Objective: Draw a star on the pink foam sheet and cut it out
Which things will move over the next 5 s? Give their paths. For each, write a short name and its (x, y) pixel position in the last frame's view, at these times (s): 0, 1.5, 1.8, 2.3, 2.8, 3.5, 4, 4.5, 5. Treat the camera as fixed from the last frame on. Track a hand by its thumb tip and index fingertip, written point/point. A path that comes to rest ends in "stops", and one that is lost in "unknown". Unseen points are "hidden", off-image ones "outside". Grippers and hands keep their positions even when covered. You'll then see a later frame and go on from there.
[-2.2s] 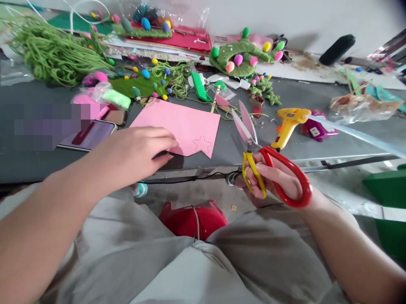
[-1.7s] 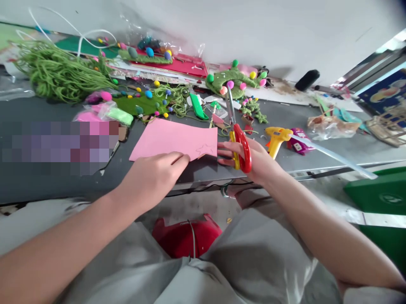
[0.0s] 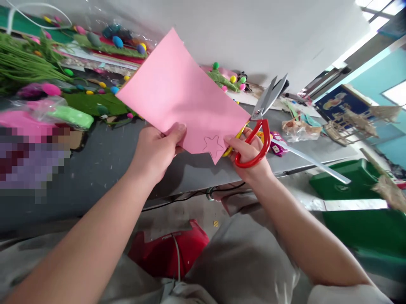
pink foam sheet: (181, 98) (125, 22) (125, 20) (124, 19) (126, 19) (129, 22) stops
red and yellow scissors: (256, 123) (220, 131) (217, 129) stops
left hand: (189, 125)/(185, 131) (153, 62)/(148, 61) (153, 63)/(148, 61) (152, 63)/(148, 60) (155, 65)/(149, 60) stops
right hand: (224, 138)/(230, 132) (211, 132)/(217, 143) (209, 132)/(217, 144) stops

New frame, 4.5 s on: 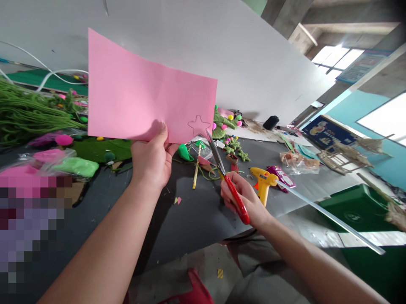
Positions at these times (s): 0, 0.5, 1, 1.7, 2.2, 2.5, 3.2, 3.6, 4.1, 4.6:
pink foam sheet: (150, 95) (149, 95) (150, 95) (150, 95) (149, 95) (149, 95) (149, 95) (147, 94) (167, 103) (201, 126)
red and yellow scissors: (225, 175) (224, 174) (224, 175) (224, 175) (225, 175) (224, 175) (223, 175) (226, 178) (244, 166) (253, 157)
left hand: (169, 122)/(163, 119) (169, 122)/(164, 119) (168, 122)/(164, 119) (169, 122)/(164, 119) (169, 123)/(165, 120) (169, 122)/(165, 119) (170, 122)/(164, 120) (166, 121)/(163, 120) (179, 126)/(173, 123) (200, 137)/(192, 139)
right hand: (218, 184)/(226, 187) (217, 181)/(226, 188) (216, 184)/(227, 188) (219, 181)/(227, 189) (218, 181)/(228, 189) (216, 183)/(228, 189) (213, 186)/(227, 189) (220, 188)/(230, 193) (227, 173)/(230, 180) (226, 162)/(229, 160)

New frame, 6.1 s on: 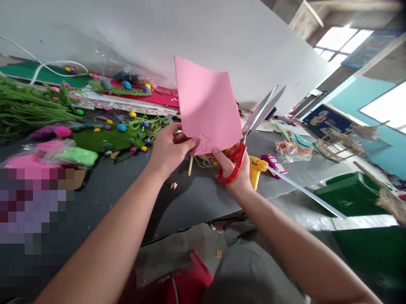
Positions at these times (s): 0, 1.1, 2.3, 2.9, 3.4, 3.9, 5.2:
pink foam sheet: (207, 106) (185, 85) (188, 89) (186, 87) (169, 79) (163, 71) (166, 82)
red and yellow scissors: (242, 142) (221, 170) (222, 171) (223, 172) (224, 170) (221, 146) (211, 131)
left hand: (201, 140)/(196, 130) (187, 128)/(181, 118) (189, 130)/(183, 119) (188, 131)/(182, 118) (182, 124)/(173, 115) (185, 123)/(171, 115) (185, 127)/(173, 118)
right hand: (214, 148)/(223, 146) (212, 186)/(228, 181) (212, 186)/(230, 181) (215, 187)/(232, 182) (217, 184)/(228, 179) (200, 149)/(198, 152) (183, 136)/(198, 140)

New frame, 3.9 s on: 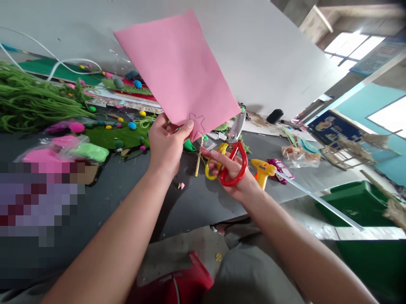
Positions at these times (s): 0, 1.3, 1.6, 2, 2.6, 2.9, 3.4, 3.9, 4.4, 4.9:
pink foam sheet: (180, 72) (182, 83) (167, 74) (162, 60) (167, 61) stops
red and yellow scissors: (232, 148) (222, 132) (224, 132) (233, 147) (220, 165) stops
left hand: (197, 124)/(184, 116) (196, 127)/(185, 118) (190, 122)/(177, 116) (187, 118)/(175, 112) (188, 119)/(176, 110) (189, 120)/(178, 111) stops
right hand: (211, 150)/(207, 152) (195, 137)/(208, 141) (198, 141)/(211, 143) (219, 151)/(227, 159) (209, 175)/(223, 177) stops

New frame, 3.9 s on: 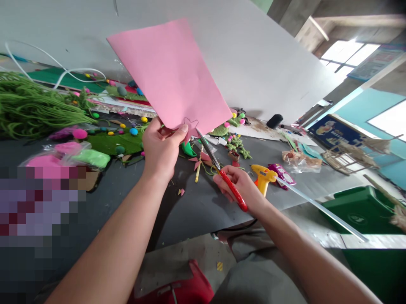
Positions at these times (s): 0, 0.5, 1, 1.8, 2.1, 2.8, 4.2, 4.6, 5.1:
pink foam sheet: (171, 74) (171, 74) (171, 73) (171, 72) (172, 73) (172, 74) (181, 83) (188, 88) (192, 90)
left hand: (191, 127)/(180, 118) (191, 127)/(180, 118) (191, 127)/(181, 117) (191, 127)/(180, 119) (191, 127)/(181, 118) (191, 127)/(182, 118) (196, 130)/(186, 122) (198, 134)/(189, 126) (200, 135)/(191, 125)
right hand: (208, 180)/(222, 182) (208, 179)/(223, 182) (208, 179)/(223, 181) (208, 180)/(223, 182) (208, 181)/(224, 183) (208, 183)/(227, 182) (214, 175)/(228, 181) stops

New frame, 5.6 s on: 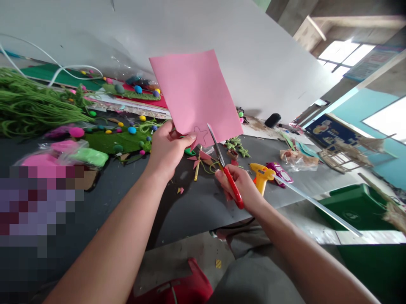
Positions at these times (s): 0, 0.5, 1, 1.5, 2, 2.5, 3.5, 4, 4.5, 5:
pink foam sheet: (195, 95) (201, 100) (203, 101) (180, 82) (215, 103) (204, 131) (207, 142) (208, 142) (206, 145) (203, 145)
red and yellow scissors: (224, 166) (225, 166) (223, 167) (221, 175) (234, 181) (215, 195) (210, 194) stops
left hand: (199, 136)/(191, 126) (201, 138)/(195, 128) (202, 135)/(194, 128) (187, 126)/(176, 121) (187, 137)/(184, 128) (174, 163)/(172, 146) (179, 158)/(175, 134) (183, 155)/(178, 135) stops
right hand: (211, 174)/(228, 181) (212, 172)/(226, 181) (208, 173)/(227, 181) (213, 182)/(225, 192) (229, 186)/(239, 198) (206, 213)/(225, 211) (199, 209)/(218, 209) (201, 207)/(218, 216) (200, 209)/(216, 215) (201, 213)/(218, 215)

